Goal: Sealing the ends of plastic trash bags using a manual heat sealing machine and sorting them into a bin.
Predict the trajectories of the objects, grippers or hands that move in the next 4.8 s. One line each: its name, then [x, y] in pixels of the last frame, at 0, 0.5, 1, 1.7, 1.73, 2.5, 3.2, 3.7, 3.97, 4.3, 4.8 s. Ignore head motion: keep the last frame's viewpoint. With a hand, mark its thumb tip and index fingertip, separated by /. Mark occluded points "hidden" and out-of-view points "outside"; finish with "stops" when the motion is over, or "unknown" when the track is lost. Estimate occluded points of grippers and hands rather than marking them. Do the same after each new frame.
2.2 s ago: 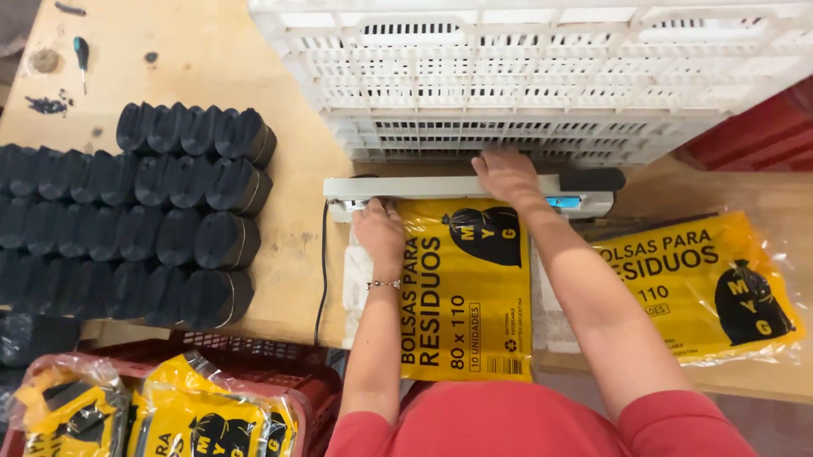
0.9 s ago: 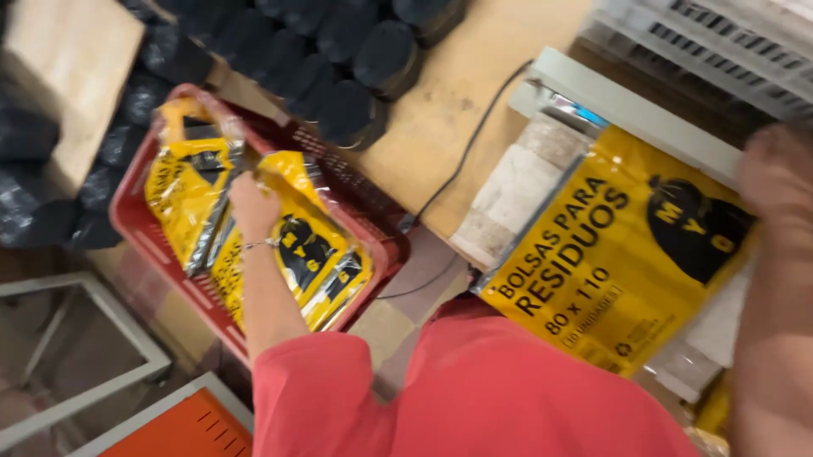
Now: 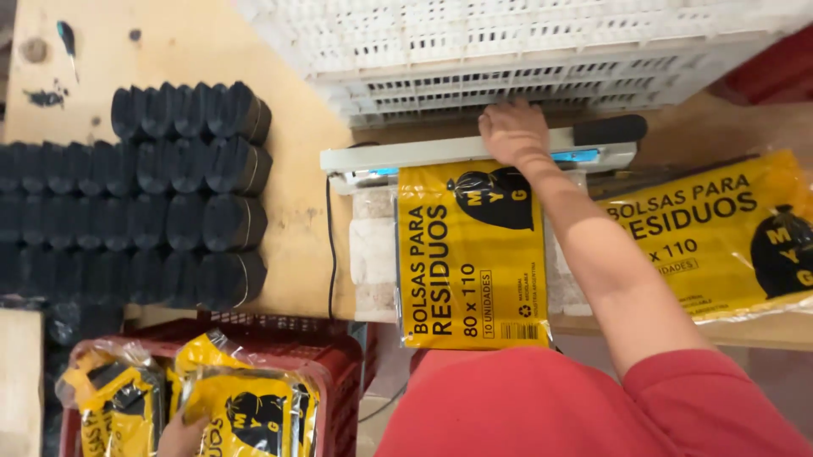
heat sealer lever with black handle: [483, 146] [507, 118] stops
yellow trash bag pack: [473, 254] [473, 254] [524, 250] [730, 232] stops
yellow trash bag pack: [241, 416] [286, 370] [356, 299] [477, 278] [475, 277] [481, 252] stops
right hand: [483, 116]/[493, 124] [499, 185]/[519, 175] [572, 250]/[592, 239] [564, 285]/[562, 229] [550, 265]/[553, 230] [543, 150]/[540, 142] [538, 154]/[542, 154] [537, 149]/[541, 156] [543, 154]/[546, 153] [541, 153]/[552, 150] [546, 157]/[562, 155]

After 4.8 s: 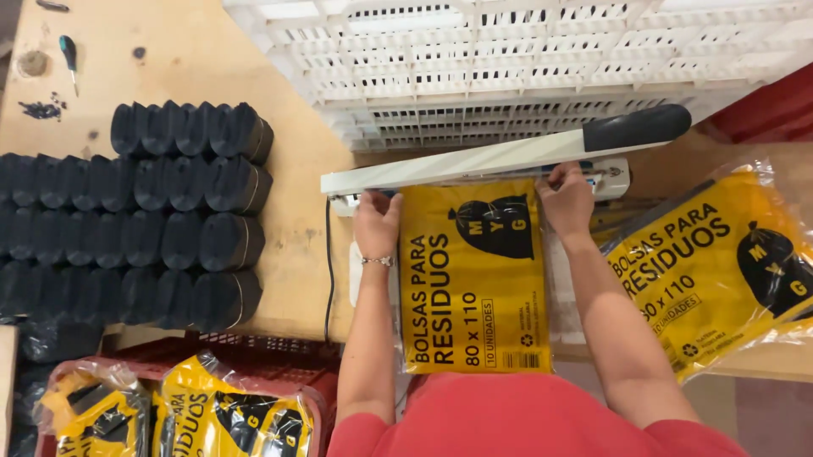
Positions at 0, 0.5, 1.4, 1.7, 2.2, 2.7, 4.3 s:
heat sealer lever with black handle: [504, 155] [504, 155] [483, 169] [476, 174] [478, 173] [478, 174] [492, 137]
yellow trash bag pack: [474, 275] [475, 273] [476, 275] [476, 279] [475, 275] [475, 275] [651, 255]
left hand: [398, 199]/[384, 202] [396, 201]/[382, 205] [394, 200]/[384, 206] [411, 224]/[389, 216] [444, 263]/[401, 258] [442, 261]/[403, 261] [490, 314]/[483, 306]
right hand: [537, 187]/[552, 186] [537, 187]/[552, 185] [472, 140]/[492, 156] [470, 150]/[489, 154] [463, 160]/[492, 157] [462, 161]/[491, 156] [698, 289]/[712, 296]

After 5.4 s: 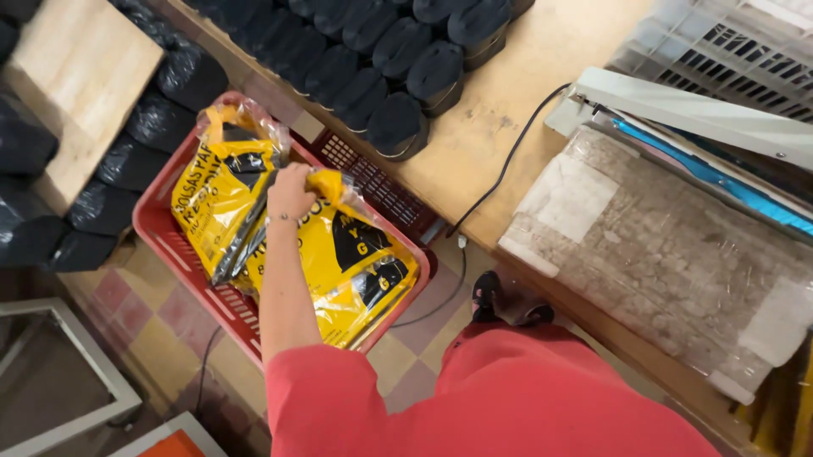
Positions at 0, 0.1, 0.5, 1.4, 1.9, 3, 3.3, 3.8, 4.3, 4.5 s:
heat sealer lever with black handle: [750, 131] [750, 131] [750, 131] [750, 131] [750, 131] [730, 167] [714, 168] [715, 176] stops
yellow trash bag pack: [324, 254] [322, 250] [377, 266] [622, 268] [619, 264] [622, 265] [636, 262] [643, 262] stops
left hand: [311, 192]/[310, 178] [303, 194]/[307, 182] [323, 232]/[332, 236] [625, 154]/[616, 128] [607, 157]/[600, 156] [603, 148]/[602, 144] [621, 173]/[603, 162] [619, 215]/[588, 206] [624, 216]/[592, 204] [627, 217]/[595, 204]

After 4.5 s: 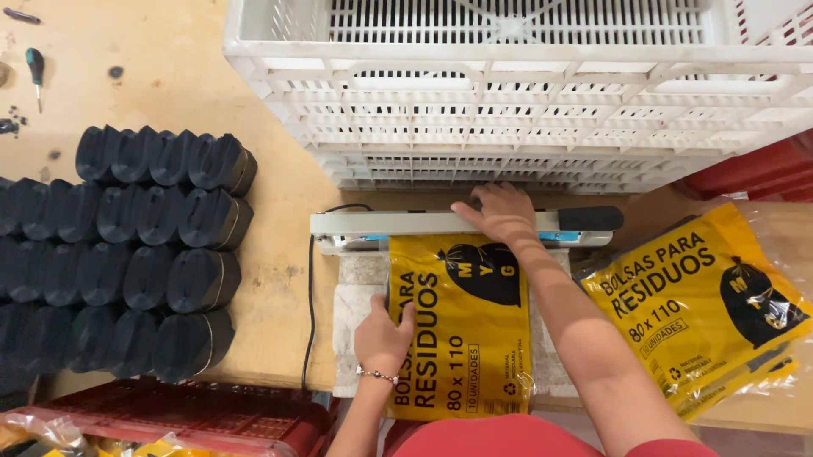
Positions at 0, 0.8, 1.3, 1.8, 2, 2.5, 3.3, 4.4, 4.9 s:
heat sealer lever with black handle: [466, 222] [473, 212] [472, 204] stops
yellow trash bag pack: [459, 325] [463, 328] [467, 333] [656, 392] [738, 347] [655, 277] [717, 324] outside outside
pile of yellow trash bag packs: [708, 336] [708, 336] [708, 336] [708, 336] [708, 336] [673, 338] [665, 341] outside [792, 78]
left hand: [416, 306]/[392, 305] [413, 307]/[392, 302] [407, 330]/[402, 327] [585, 371]/[578, 355] [748, 315]/[751, 304] [654, 379]/[593, 357] [726, 267]/[671, 226] outside outside
right hand: [453, 205]/[476, 205] [471, 173]/[474, 185] [487, 225]/[478, 216] [724, 379]/[748, 360] [770, 353]/[763, 312] [717, 261]/[716, 251] [705, 406]/[678, 406] outside outside

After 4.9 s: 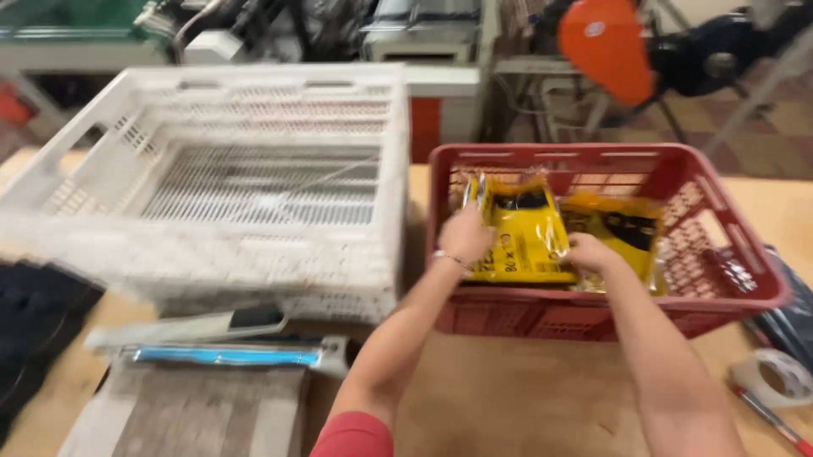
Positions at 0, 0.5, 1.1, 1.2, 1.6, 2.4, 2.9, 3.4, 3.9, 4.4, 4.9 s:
yellow trash bag pack: hidden outside outside outside outside outside outside outside outside [125, 449] [124, 445]
left hand: [493, 233]/[476, 210] outside outside outside outside outside/[121, 447] outside/[205, 424] [194, 440]/[181, 398] outside/[182, 415] [202, 360]/[206, 357] [189, 351]/[192, 354]
right hand: [550, 269]/[554, 252] [430, 344]/[420, 335] outside outside outside [221, 445]/[234, 421] outside/[183, 423] [261, 410]/[286, 376] outside/[271, 411] [301, 371]/[310, 366] [300, 359]/[313, 360]

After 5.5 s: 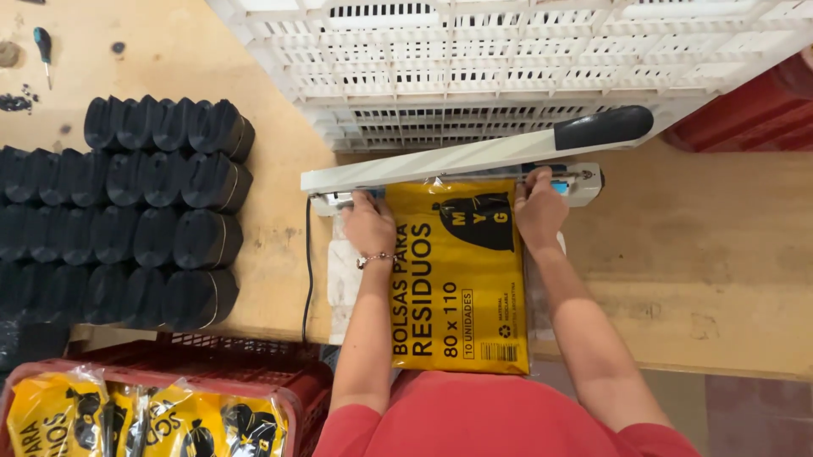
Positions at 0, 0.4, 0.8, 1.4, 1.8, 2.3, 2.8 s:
heat sealer lever with black handle: [478, 154] [478, 154] [478, 154] [478, 154] [478, 154] [455, 179] [458, 174]
left hand: [378, 201]/[372, 205] [380, 205]/[375, 203] [381, 211]/[387, 193] [380, 206]/[379, 196] [378, 203]/[373, 203] [379, 209]/[373, 207] [407, 283]/[371, 264]
right hand: [522, 187]/[532, 184] [467, 209]/[468, 197] [447, 218]/[464, 175] [491, 224]/[509, 203] [480, 184]/[491, 188] [453, 149]/[473, 157] [441, 167]/[469, 149]

